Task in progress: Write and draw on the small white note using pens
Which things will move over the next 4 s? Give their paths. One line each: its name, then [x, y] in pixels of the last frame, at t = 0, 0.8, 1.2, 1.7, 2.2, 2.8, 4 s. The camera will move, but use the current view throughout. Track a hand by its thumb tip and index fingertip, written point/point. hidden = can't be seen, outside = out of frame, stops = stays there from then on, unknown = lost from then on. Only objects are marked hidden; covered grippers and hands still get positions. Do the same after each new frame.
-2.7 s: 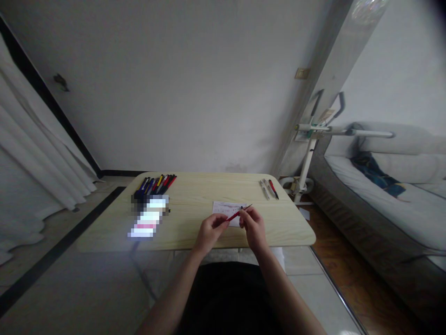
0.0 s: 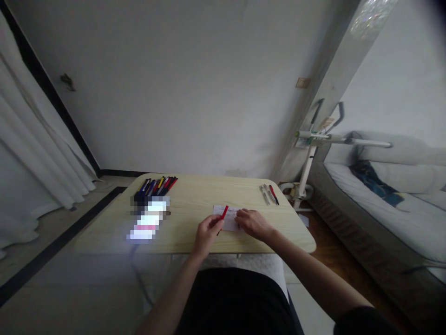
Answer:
left hand: [223, 222]/[223, 218] [223, 222]/[223, 219] [222, 222]/[222, 218] [223, 222]/[224, 218] [225, 223]/[225, 220] [218, 219]/[215, 214] [218, 218]/[214, 213]
right hand: [238, 223]/[239, 225] [239, 223]/[240, 225] [245, 219]/[240, 218] [243, 218]/[239, 213] [238, 217]/[237, 215] [240, 220]/[239, 218] [237, 221]/[235, 220]

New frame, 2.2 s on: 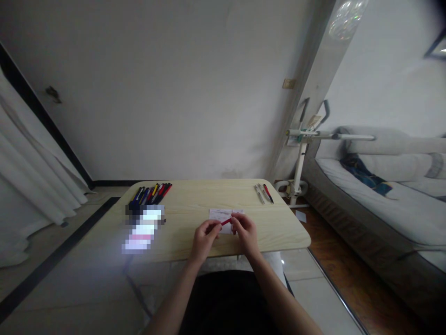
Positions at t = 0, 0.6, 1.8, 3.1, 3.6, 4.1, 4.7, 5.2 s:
left hand: [221, 226]/[221, 224] [214, 223]/[210, 217] [214, 221]/[210, 217] [213, 221]/[208, 211] [212, 222]/[207, 210] [213, 221]/[212, 213] [215, 221]/[215, 218] [212, 222]/[213, 217]
right hand: [234, 219]/[232, 217] [235, 222]/[234, 220] [232, 223]/[231, 222] [229, 227]/[227, 223] [227, 229]/[225, 226] [231, 220]/[228, 217] [232, 218]/[230, 215] [237, 215]/[235, 213]

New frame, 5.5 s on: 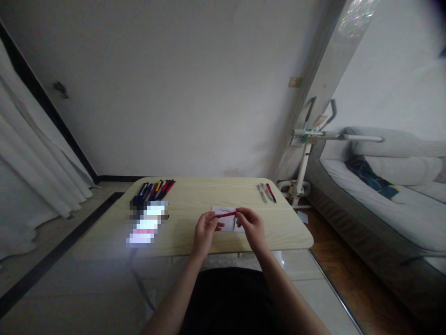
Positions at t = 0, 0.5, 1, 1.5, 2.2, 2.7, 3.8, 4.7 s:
red pen barrel: [226, 215] [226, 214] [230, 211] [223, 215] [228, 216] [231, 216] [223, 211] [217, 221]
left hand: [217, 219]/[215, 214] [214, 217]/[213, 214] [210, 217]/[208, 208] [215, 218]/[216, 211] [216, 218]/[218, 214] [220, 221]/[221, 219] [203, 214]/[207, 208] [205, 215]/[209, 208]
right hand: [239, 214]/[237, 212] [242, 213]/[239, 211] [244, 211]/[241, 210] [236, 216]/[233, 214] [242, 211]/[240, 210] [247, 210]/[244, 211] [236, 209]/[235, 209] [227, 219]/[225, 220]

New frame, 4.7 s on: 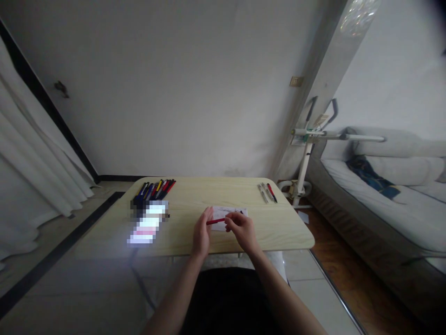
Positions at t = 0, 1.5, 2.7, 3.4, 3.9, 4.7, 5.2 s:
left hand: [206, 215]/[210, 207] [213, 217]/[214, 210] [192, 210]/[200, 202] [205, 211]/[211, 204] [216, 217]/[218, 218] [221, 216]/[221, 217] [222, 213]/[221, 214]
right hand: [228, 219]/[226, 220] [237, 215]/[235, 213] [237, 215]/[234, 215] [231, 219]/[229, 219] stops

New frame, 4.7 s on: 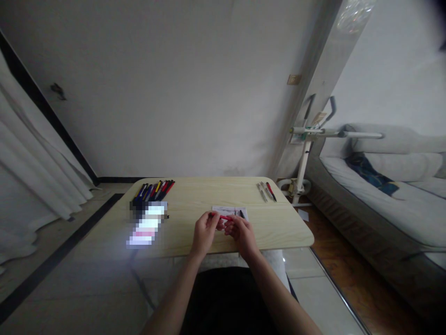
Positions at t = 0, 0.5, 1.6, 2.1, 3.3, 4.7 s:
red pen barrel: [224, 218] [224, 216] [207, 222] [206, 225] [216, 219] [217, 219]
left hand: [219, 215]/[220, 217] [220, 213]/[219, 214] [206, 215]/[206, 219] [208, 216]/[207, 219] [219, 206]/[216, 211] [222, 215]/[215, 217]
right hand: [234, 218]/[229, 218] [234, 218]/[229, 217] [232, 211]/[231, 212] [227, 215]/[225, 217] [256, 214]/[250, 211] [255, 216]/[248, 213]

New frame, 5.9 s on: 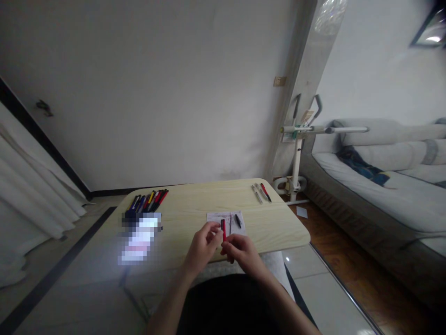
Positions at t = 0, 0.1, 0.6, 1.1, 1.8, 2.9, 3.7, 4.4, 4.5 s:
red pen barrel: [224, 232] [221, 240] [214, 254] [212, 260] [210, 257] [211, 255] [210, 253] [209, 248] [200, 245]
left hand: [220, 233]/[222, 229] [217, 240]/[217, 227] [209, 246]/[214, 240] [208, 246]/[207, 247] [201, 240]/[206, 238] [201, 244]/[206, 240] [201, 243]/[206, 239] [203, 242]/[203, 236] [193, 236]/[192, 230]
right hand: [224, 244]/[223, 249] [222, 253]/[221, 257] [216, 269]/[216, 275] [216, 272]/[217, 277] [217, 270]/[218, 276] [220, 265]/[220, 273] [221, 264]/[219, 272] [219, 254]/[216, 262] [223, 240]/[220, 242]

